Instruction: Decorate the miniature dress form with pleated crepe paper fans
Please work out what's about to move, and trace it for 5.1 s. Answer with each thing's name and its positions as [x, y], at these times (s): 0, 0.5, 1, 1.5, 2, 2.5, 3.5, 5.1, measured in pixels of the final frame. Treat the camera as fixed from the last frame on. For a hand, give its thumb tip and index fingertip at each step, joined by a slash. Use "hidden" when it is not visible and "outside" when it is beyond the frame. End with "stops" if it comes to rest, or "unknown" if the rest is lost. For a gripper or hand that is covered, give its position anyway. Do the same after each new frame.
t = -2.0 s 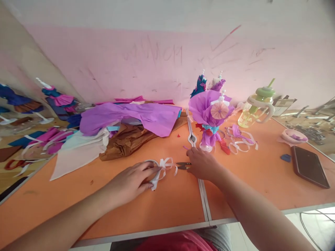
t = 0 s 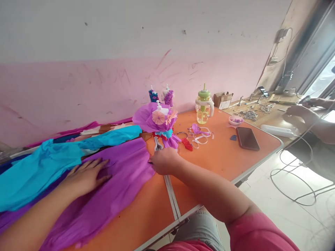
large purple crepe paper sheet: [61, 192] [71, 194] [55, 205] [55, 205] [54, 205] [61, 201] stops
miniature dress form with purple paper and peach fans: [161, 125] [161, 125] [159, 124] [158, 124] [158, 123] [158, 123] [157, 122] [153, 125]
right hand: [155, 164]/[157, 164] [167, 116]/[166, 113] [156, 119]/[158, 115] [159, 113]/[163, 115] [162, 105]/[162, 102] [131, 166]/[142, 166] [154, 116]/[159, 80] [145, 114]/[143, 118]

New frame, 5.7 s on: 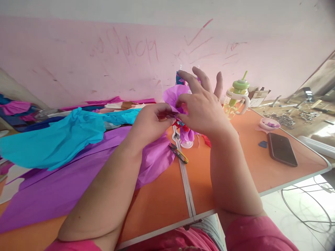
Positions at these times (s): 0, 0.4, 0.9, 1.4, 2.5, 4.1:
yellow-handled thread snips: [178, 153] [178, 153] [178, 153] [178, 153] [178, 153] [171, 148]
left hand: [175, 119]/[176, 116] [177, 118]/[171, 113] [181, 122]/[171, 107] [183, 117]/[177, 109] [186, 118]/[177, 111] unknown
right hand: [181, 108]/[180, 110] [187, 101]/[180, 107] [189, 101]/[182, 106] [185, 98]/[179, 71] [213, 79]/[200, 85] [179, 156]/[176, 154]

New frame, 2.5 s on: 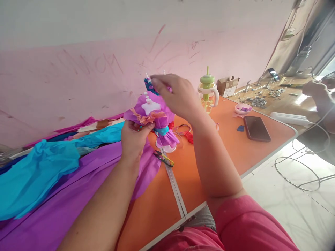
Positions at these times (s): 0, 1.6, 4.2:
large purple crepe paper sheet: [84, 195] hidden [55, 183]
yellow-handled thread snips: [164, 159] [155, 154] [139, 209]
right hand: [161, 82]/[156, 89] [162, 160]/[161, 159] [131, 188]/[126, 210]

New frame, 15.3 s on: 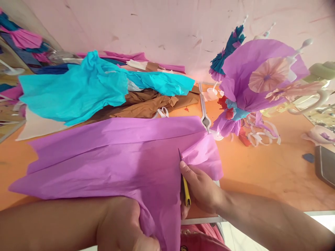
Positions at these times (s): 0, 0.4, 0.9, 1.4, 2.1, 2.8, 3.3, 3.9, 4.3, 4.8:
large purple crepe paper sheet: hidden hidden hidden [112, 138] [119, 148] [128, 150] [132, 151] [127, 153] [126, 154] [127, 151]
yellow-handled thread snips: [184, 180] [185, 180] [186, 177] [199, 190] [213, 152] [211, 157] [203, 157] [201, 154] [199, 154] hidden
right hand: [181, 162]/[168, 183] [181, 160]/[169, 182] [183, 158]/[173, 181] [188, 177]/[186, 198] [211, 156]/[216, 165] [212, 146]/[224, 160] [207, 150]/[211, 156] [203, 147]/[208, 154] [201, 145]/[204, 146] [194, 139]/[196, 141]

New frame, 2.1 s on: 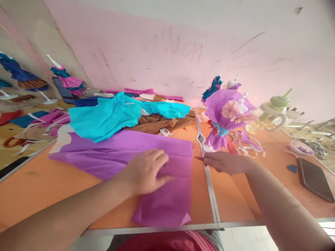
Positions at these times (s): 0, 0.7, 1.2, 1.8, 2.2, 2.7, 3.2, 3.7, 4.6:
large purple crepe paper sheet: [133, 157] [138, 160] [140, 162] [137, 163] [137, 163] [137, 161] [137, 162] [133, 164] [133, 162]
yellow-handled thread snips: [204, 160] [205, 167] [199, 168] [196, 165] [195, 165] hidden hidden hidden hidden
right hand: [202, 161]/[207, 171] [205, 157]/[216, 169] [202, 161]/[205, 167] [198, 159]/[203, 166] [196, 156]/[199, 158] [190, 152]/[192, 154] [190, 153]/[194, 156] [186, 154]/[188, 157] [178, 155]/[183, 158]

